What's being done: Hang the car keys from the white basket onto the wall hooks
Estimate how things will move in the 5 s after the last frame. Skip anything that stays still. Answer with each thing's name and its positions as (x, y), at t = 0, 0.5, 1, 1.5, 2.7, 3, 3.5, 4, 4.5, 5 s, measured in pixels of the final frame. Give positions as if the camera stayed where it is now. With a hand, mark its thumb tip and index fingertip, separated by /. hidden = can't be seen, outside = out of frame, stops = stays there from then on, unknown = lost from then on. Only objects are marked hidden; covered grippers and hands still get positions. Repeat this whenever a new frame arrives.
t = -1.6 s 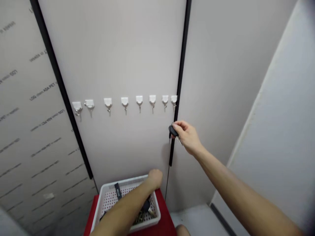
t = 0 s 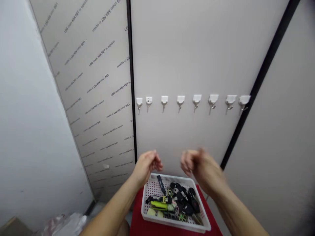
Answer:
black lanyard keychain with neon green charms: (160, 202) (160, 202) (160, 202) (165, 198) (165, 182) (163, 180) (161, 183) (155, 172) (140, 143) (138, 135)
left hand: (157, 152)/(161, 161) (163, 126)/(166, 145) (163, 172)/(161, 182) (167, 211)/(166, 200) (164, 186)/(164, 180) (157, 183)/(159, 177) (160, 166)/(160, 170) (152, 140)/(151, 136) (137, 113)/(140, 108) (135, 106)/(139, 105)

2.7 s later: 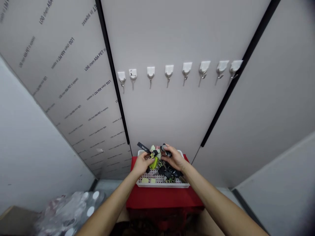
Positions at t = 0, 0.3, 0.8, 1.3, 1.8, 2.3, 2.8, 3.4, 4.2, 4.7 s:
black lanyard keychain with neon green charms: (155, 156) (153, 154) (150, 157) (141, 148) (123, 122) (122, 115) (124, 120) stops
small black key on a ring: hidden hidden hidden hidden hidden hidden hidden hidden (152, 155) (146, 121)
left hand: (154, 159)/(155, 154) (148, 157)/(150, 152) (149, 143)/(149, 146) (139, 118)/(137, 114) (118, 90)/(121, 84) (116, 81)/(120, 81) (121, 93)/(126, 86) (161, 174)/(163, 168) (153, 155)/(152, 153) (147, 121)/(146, 119)
right hand: (164, 148)/(163, 147) (166, 146)/(164, 146) (156, 150)/(153, 148) (140, 128)/(138, 134) (123, 98)/(125, 99) (120, 96)/(123, 98) (133, 114)/(133, 116) (169, 173)/(165, 166) (161, 158)/(159, 160) (146, 117)/(147, 120)

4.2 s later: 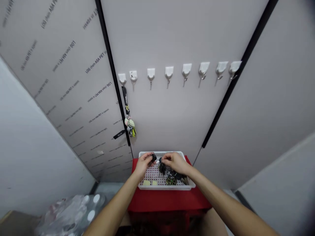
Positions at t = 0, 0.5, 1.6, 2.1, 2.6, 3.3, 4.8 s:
small black key on a ring: (153, 157) (146, 122) (135, 87) (136, 88) (135, 94) stops
bunch of three black keys: hidden hidden hidden hidden hidden (159, 169) (153, 92)
left hand: (154, 157)/(154, 155) (148, 122)/(147, 121) (132, 82)/(133, 81) (133, 87)/(133, 86) (140, 118)/(138, 112) (156, 171)/(158, 167) (149, 86)/(147, 89)
right hand: (162, 160)/(161, 162) (147, 119)/(148, 121) (132, 77)/(132, 82) (133, 80)/(130, 81) (149, 110)/(146, 108) (159, 174)/(156, 165) (153, 82)/(152, 86)

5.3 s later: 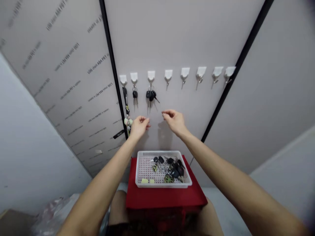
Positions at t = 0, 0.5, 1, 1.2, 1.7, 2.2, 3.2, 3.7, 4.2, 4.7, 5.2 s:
black keys with small metal clasp: hidden (158, 163) (156, 160) (156, 152) (160, 131) (152, 112) (168, 100) stops
key bunch with green-gold fob: (168, 178) (168, 178) (168, 178) (168, 178) (168, 178) (168, 178) (168, 178) (168, 178) (166, 176) (156, 155) (163, 151)
left hand: (150, 120)/(149, 122) (156, 166)/(156, 163) (155, 155)/(155, 156) (154, 147)/(154, 148) (157, 128)/(157, 127) (153, 95)/(154, 95) (165, 104)/(168, 99) (159, 172)/(160, 167) (157, 160)/(158, 162) (157, 143)/(157, 145) (153, 140)/(152, 141)
right hand: (163, 116)/(160, 115) (163, 165)/(159, 158) (159, 157)/(158, 161) (158, 150)/(156, 153) (161, 124)/(159, 127) (158, 100)/(156, 101) (173, 96)/(172, 94) (167, 171)/(165, 166) (166, 167)/(162, 163) (161, 159)/(157, 153) (164, 149)/(162, 151)

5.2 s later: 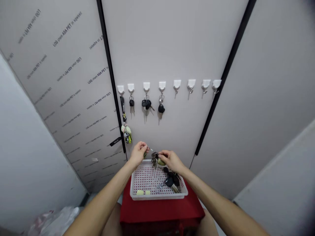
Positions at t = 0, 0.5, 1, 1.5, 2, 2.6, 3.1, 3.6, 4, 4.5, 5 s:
key bunch with green-gold fob: (157, 159) (162, 151) (164, 151) (162, 144) (175, 104) (175, 110) stops
black keys with silver carabiner: (168, 182) (168, 182) (168, 182) (168, 182) (168, 182) (168, 182) (166, 181) (161, 168) (162, 156) (169, 153) (179, 144)
left hand: (148, 147)/(147, 148) (162, 156)/(162, 153) (162, 151)/(162, 153) (166, 133)/(166, 138) (173, 101)/(176, 95) (165, 159)/(167, 152) (161, 186)/(163, 185) (160, 161)/(161, 161) (163, 150)/(162, 150) (163, 149)/(164, 146) (173, 135)/(173, 127)
right hand: (159, 156)/(157, 158) (162, 145)/(162, 148) (165, 141)/(165, 145) (169, 135)/(168, 135) (179, 92)/(179, 92) (174, 153)/(170, 150) (170, 186)/(166, 179) (164, 166)/(162, 167) (167, 153)/(163, 153) (168, 147)/(168, 151) (178, 134)/(177, 138)

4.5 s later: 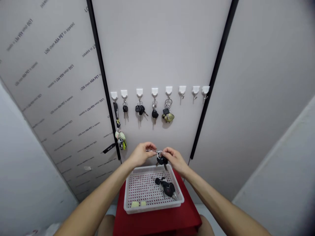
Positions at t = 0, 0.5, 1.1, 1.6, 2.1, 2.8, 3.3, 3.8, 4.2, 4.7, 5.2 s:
black keys with silver carabiner: (161, 159) (171, 149) (183, 110) (181, 116) stops
pair of black keys on a ring: (158, 182) (158, 182) (158, 182) (158, 182) (160, 184) (154, 178) (157, 152) (158, 153) (158, 150) (178, 128) (173, 125)
left hand: (157, 154)/(157, 152) (166, 140)/(165, 133) (179, 119)/(183, 120) (171, 137)/(172, 133) (158, 189)/(159, 183) (155, 173)/(157, 169) (162, 158)/(163, 153) (161, 158)/(161, 158) (164, 154)/(162, 156) (175, 137)/(176, 133) (171, 127)/(170, 132)
right hand: (161, 153)/(161, 156) (170, 139)/(169, 143) (185, 100)/(183, 105) (186, 114)/(183, 113) (164, 185)/(163, 183) (158, 176)/(155, 175) (161, 150)/(161, 150) (160, 151)/(160, 152) (162, 147)/(162, 147) (183, 122)/(181, 122) (177, 129)/(174, 125)

